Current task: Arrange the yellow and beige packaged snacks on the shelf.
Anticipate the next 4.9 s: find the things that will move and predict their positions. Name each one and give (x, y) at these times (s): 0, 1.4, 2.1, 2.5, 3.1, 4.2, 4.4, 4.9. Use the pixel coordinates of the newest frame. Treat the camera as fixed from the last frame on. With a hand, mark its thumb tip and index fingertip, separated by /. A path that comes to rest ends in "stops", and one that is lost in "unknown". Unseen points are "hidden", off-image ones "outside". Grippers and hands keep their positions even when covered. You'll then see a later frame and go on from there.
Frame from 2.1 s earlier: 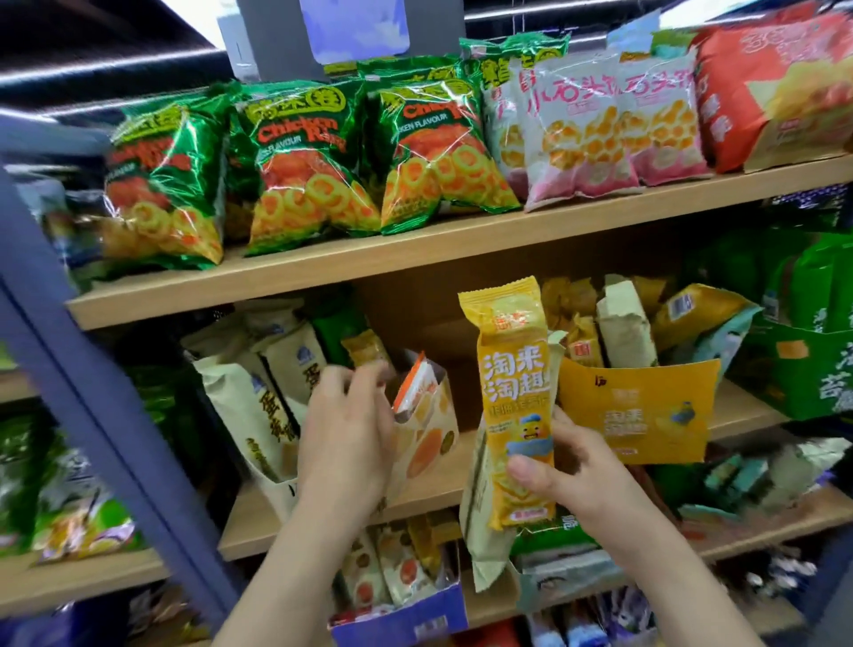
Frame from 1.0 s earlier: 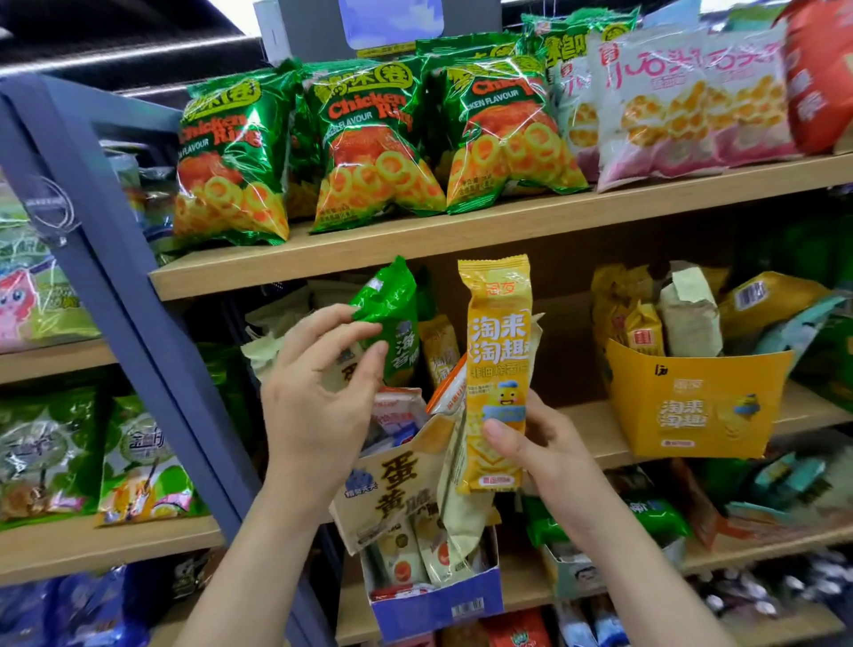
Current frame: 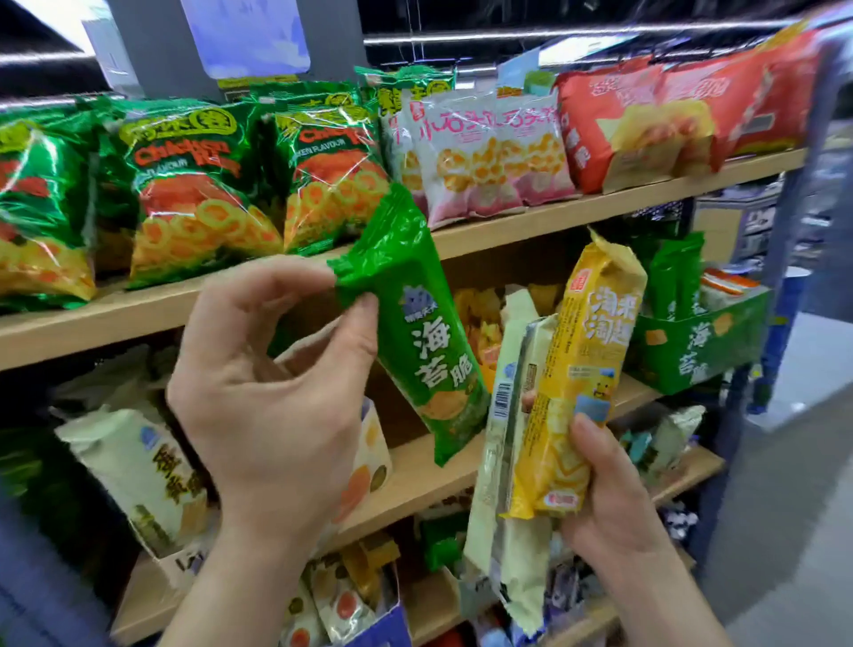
long yellow snack pack: (581, 378) (722, 390) (657, 406) (558, 407) (580, 438) (346, 532) (308, 518) (296, 427)
long beige egg-yolk crisp pack: (517, 460) (817, 465) (721, 469) (701, 377) (652, 367) (353, 487) (308, 473) (340, 414)
long green seaweed crisp pack: (420, 327) (637, 426) (612, 411) (516, 422) (537, 440) (204, 473) (94, 407) (109, 395)
left hand: (369, 297)/(325, 265) (683, 378)/(633, 337) (660, 376)/(613, 321) (546, 398)/(529, 343) (587, 415)/(556, 354) (232, 399)/(220, 372) (97, 338)/(16, 276) (109, 360)/(37, 268)
right hand: (591, 469)/(521, 406) (789, 423)/(702, 409) (663, 418)/(624, 415) (670, 391)/(697, 293) (643, 386)/(623, 333) (412, 488)/(363, 418) (343, 446)/(327, 399) (353, 366)/(348, 334)

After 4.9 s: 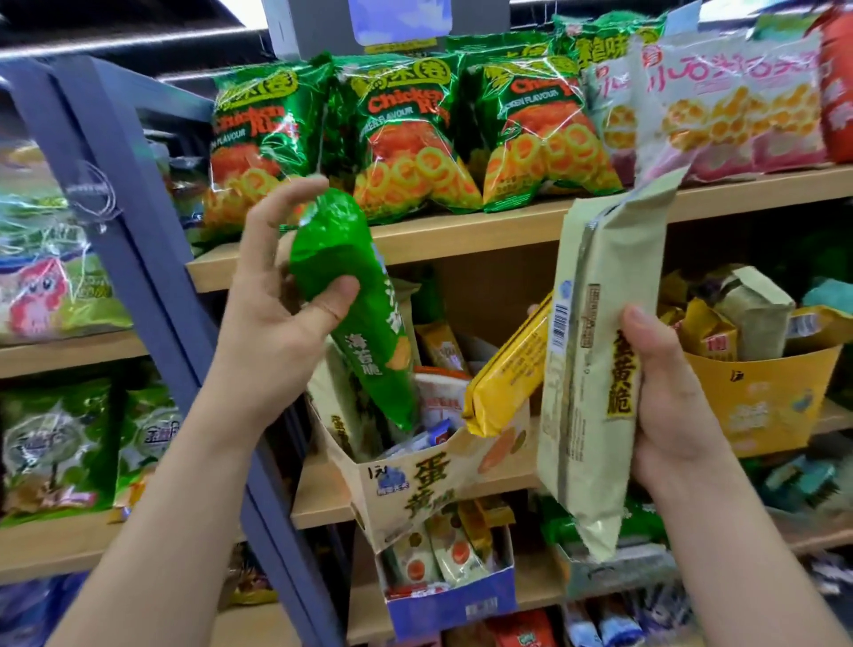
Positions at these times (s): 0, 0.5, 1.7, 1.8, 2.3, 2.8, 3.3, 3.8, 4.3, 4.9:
long yellow snack pack: (512, 371) (516, 476) (325, 432) (329, 428) (332, 382) (520, 378) (631, 439) (638, 413) (642, 405) (604, 357)
long beige egg-yolk crisp pack: (602, 360) (575, 380) (393, 359) (390, 363) (384, 354) stops
long green seaweed crisp pack: (357, 313) (474, 428) (284, 490) (287, 487) (289, 442) (411, 411) (580, 408) (593, 426) (598, 412) (574, 419)
white and orange snack packet: (440, 396) (440, 396) (440, 396) (440, 396) (440, 396) (440, 396) (440, 396) (477, 370) (489, 354) (482, 358)
left hand: (360, 283)/(331, 193) (518, 321)/(518, 293) (332, 441)/(292, 378) (339, 437)/(297, 373) (338, 406)/(287, 326) (420, 324)/(416, 301) (469, 302)/(481, 250) (469, 354)/(480, 335) (491, 343)/(502, 300) (411, 401)/(417, 391)
right hand: (624, 314)/(553, 291) (627, 349)/(535, 324) (375, 369)/(417, 327) (377, 375)/(423, 339) (383, 393)/(420, 339) (503, 388)/(479, 330) (552, 434)/(561, 388) (589, 445)/(580, 403) (594, 432)/(579, 394) (571, 394)/(543, 400)

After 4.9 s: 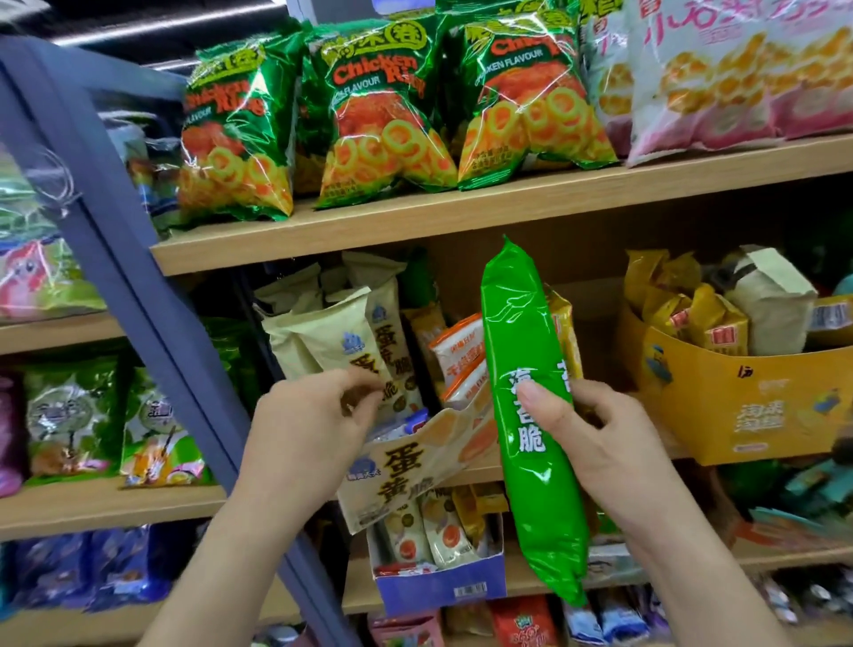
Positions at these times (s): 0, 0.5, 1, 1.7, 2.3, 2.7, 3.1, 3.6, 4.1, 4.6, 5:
long yellow snack pack: (566, 350) (542, 355) (600, 338) (663, 345) (574, 348) (546, 320) (596, 344) (648, 362) (680, 380) (639, 379) (618, 371)
long beige egg-yolk crisp pack: (344, 354) (344, 354) (344, 354) (344, 354) (344, 354) (344, 354) (344, 354) (344, 354) (344, 354) (350, 362) (380, 366)
long green seaweed crisp pack: (530, 416) (508, 422) (548, 404) (585, 391) (377, 424) (360, 433) (467, 461) (577, 437) (612, 451) (579, 454) (561, 455)
blue and white wafer packet: (400, 426) (401, 385) (432, 369) (519, 396) (440, 403) (434, 411) (555, 459) (548, 439) (542, 424) (509, 434) (492, 434)
left hand: (377, 388)/(386, 378) (380, 357)/(368, 356) (376, 333)/(403, 296) (573, 402)/(569, 364) (444, 463)/(388, 403) (383, 471)/(368, 404) (497, 477)/(495, 419) (579, 403)/(555, 345) (496, 386)/(489, 320) (343, 335)/(322, 293) (375, 333)/(350, 308)
right hand: (523, 390)/(505, 393) (489, 389)/(480, 408) (531, 382)/(530, 385) (559, 403)/(615, 411) (546, 379)/(599, 261) (505, 359)/(491, 352) (544, 454)/(517, 394) (574, 501)/(535, 389) (615, 492)/(569, 419) (569, 498)/(538, 413) (542, 487)/(523, 409)

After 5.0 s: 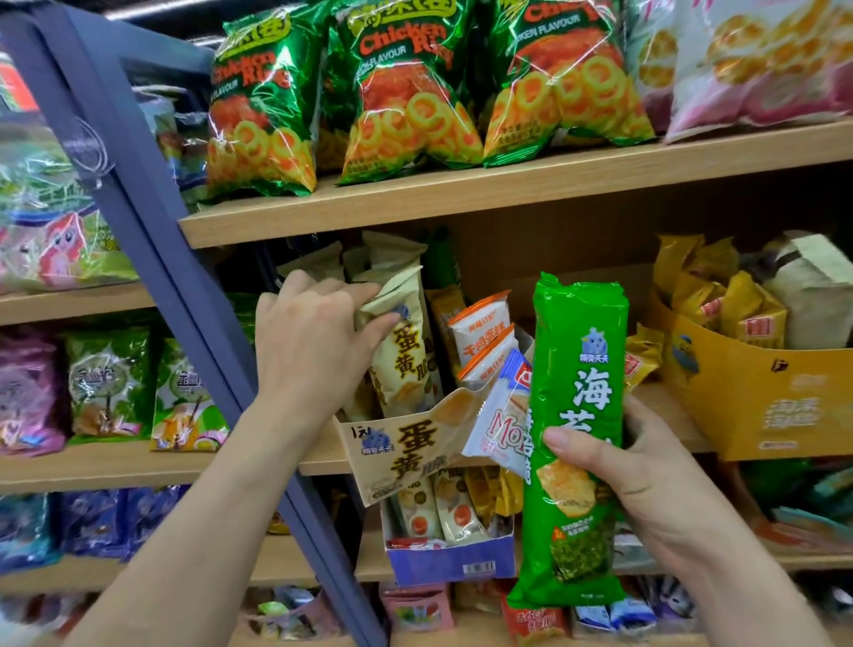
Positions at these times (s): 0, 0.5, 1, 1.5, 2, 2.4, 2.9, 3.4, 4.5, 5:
long yellow snack pack: (641, 358) (642, 361) (666, 367) (690, 374) (851, 405) outside outside outside hidden outside
long green seaweed crisp pack: (576, 440) (586, 456) (603, 426) (613, 436) (661, 465) (789, 468) (719, 476) (673, 473) (724, 482) (704, 483)
blue and white wafer packet: (507, 416) (514, 427) (521, 401) (504, 385) (705, 386) outside (747, 372) (706, 385) (762, 392) (749, 398)
long beige egg-yolk crisp pack: (813, 293) (813, 293) (813, 293) (813, 293) (813, 293) (813, 293) (813, 293) (813, 293) (751, 284) outside
yellow cardboard display box: (770, 398) (770, 398) (770, 398) (770, 398) (770, 398) (770, 398) (793, 390) (775, 405) (803, 438) (780, 411)
left hand: (393, 312)/(369, 286) (400, 303)/(376, 279) (515, 382)/(528, 345) (531, 420)/(557, 394) (708, 418)/(666, 369) (816, 455)/(791, 341) (776, 453)/(766, 351) (701, 445)/(732, 331) (759, 451)/(764, 324) (733, 451)/(750, 333)
right hand: (555, 470)/(540, 392) (571, 483)/(537, 402) (600, 422)/(572, 382) (564, 450)/(603, 396) (811, 407)/(821, 393) outside outside outside (724, 307)/(751, 211) outside

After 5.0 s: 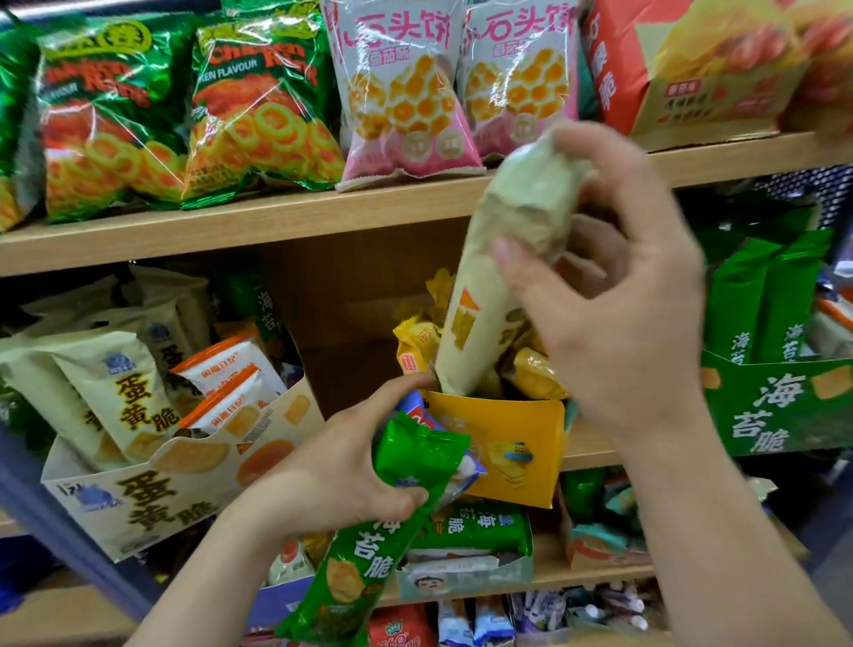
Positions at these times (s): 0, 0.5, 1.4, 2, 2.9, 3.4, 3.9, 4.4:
long green seaweed crisp pack: (373, 534) (331, 492) (402, 478) (476, 421) (744, 417) (706, 426) (639, 428) (589, 475)
blue and white wafer packet: (443, 440) (371, 393) (454, 350) (324, 331) (578, 429) (558, 458) (493, 431) (541, 379)
long beige egg-yolk crisp pack: (504, 267) (560, 418) (491, 546) (532, 578) (769, 593) (724, 597) (666, 617) (612, 618)
yellow cardboard display box: (500, 447) (431, 418) (431, 418) (431, 418) (431, 418) (454, 413) (412, 390) (412, 390)
left hand: (427, 495)/(447, 375) (319, 420)/(321, 339) (411, 361)/(389, 326) (320, 314)/(283, 283) (565, 469)/(606, 419) (552, 457)/(523, 334) (489, 428)/(531, 381) (580, 446)/(583, 391)
right hand: (495, 245)/(542, 143) (545, 269)/(620, 136) (434, 514)/(409, 405) (498, 610)/(457, 435) (758, 575)/(713, 439) (675, 586)/(649, 470) (591, 582)/(586, 468) outside/(544, 526)

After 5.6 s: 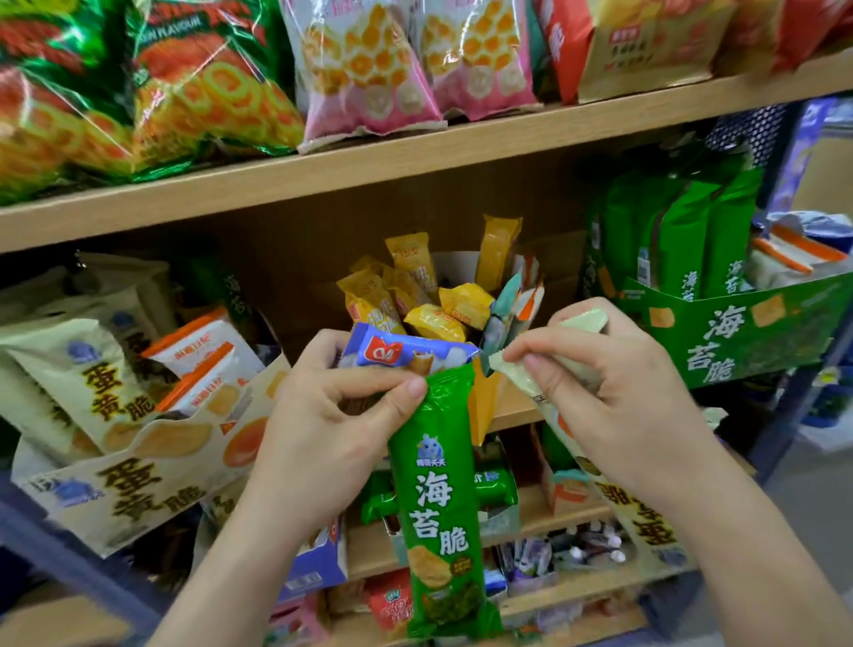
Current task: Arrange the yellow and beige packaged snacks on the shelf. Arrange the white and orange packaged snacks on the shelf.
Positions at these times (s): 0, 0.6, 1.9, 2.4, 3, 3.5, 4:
long yellow snack pack: (435, 323) (435, 323) (447, 296) (469, 307) (469, 307) (469, 307) hidden
long green seaweed crisp pack: (440, 504) (429, 531) (490, 469) (526, 479) (637, 451) (672, 420) (688, 342)
blue and white wafer packet: (400, 360) (410, 384) (401, 403) (445, 345) (570, 388) (592, 368) (616, 321)
long beige egg-yolk crisp pack: (606, 454) (555, 503) (589, 417) (644, 450) (757, 425) (762, 409) (796, 457)
yellow cardboard display box: (477, 394) (477, 394) (447, 358) (460, 386) (460, 386) (460, 386) hidden
green display box of seaweed crisps: (730, 334) (730, 334) (730, 334) (730, 334) (730, 334) (745, 333) (700, 349)
left hand: (424, 381)/(434, 375) (443, 417)/(445, 402) (408, 382)/(438, 287) (440, 345)/(475, 297) (666, 410)/(622, 398) (677, 374)/(642, 355) (714, 309)/(655, 309)
right hand: (524, 355)/(502, 362) (440, 424)/(454, 419) (487, 379)/(489, 375) (562, 388)/(576, 384) (649, 348)/(649, 331) (671, 333)/(659, 302) (657, 357)/(633, 313)

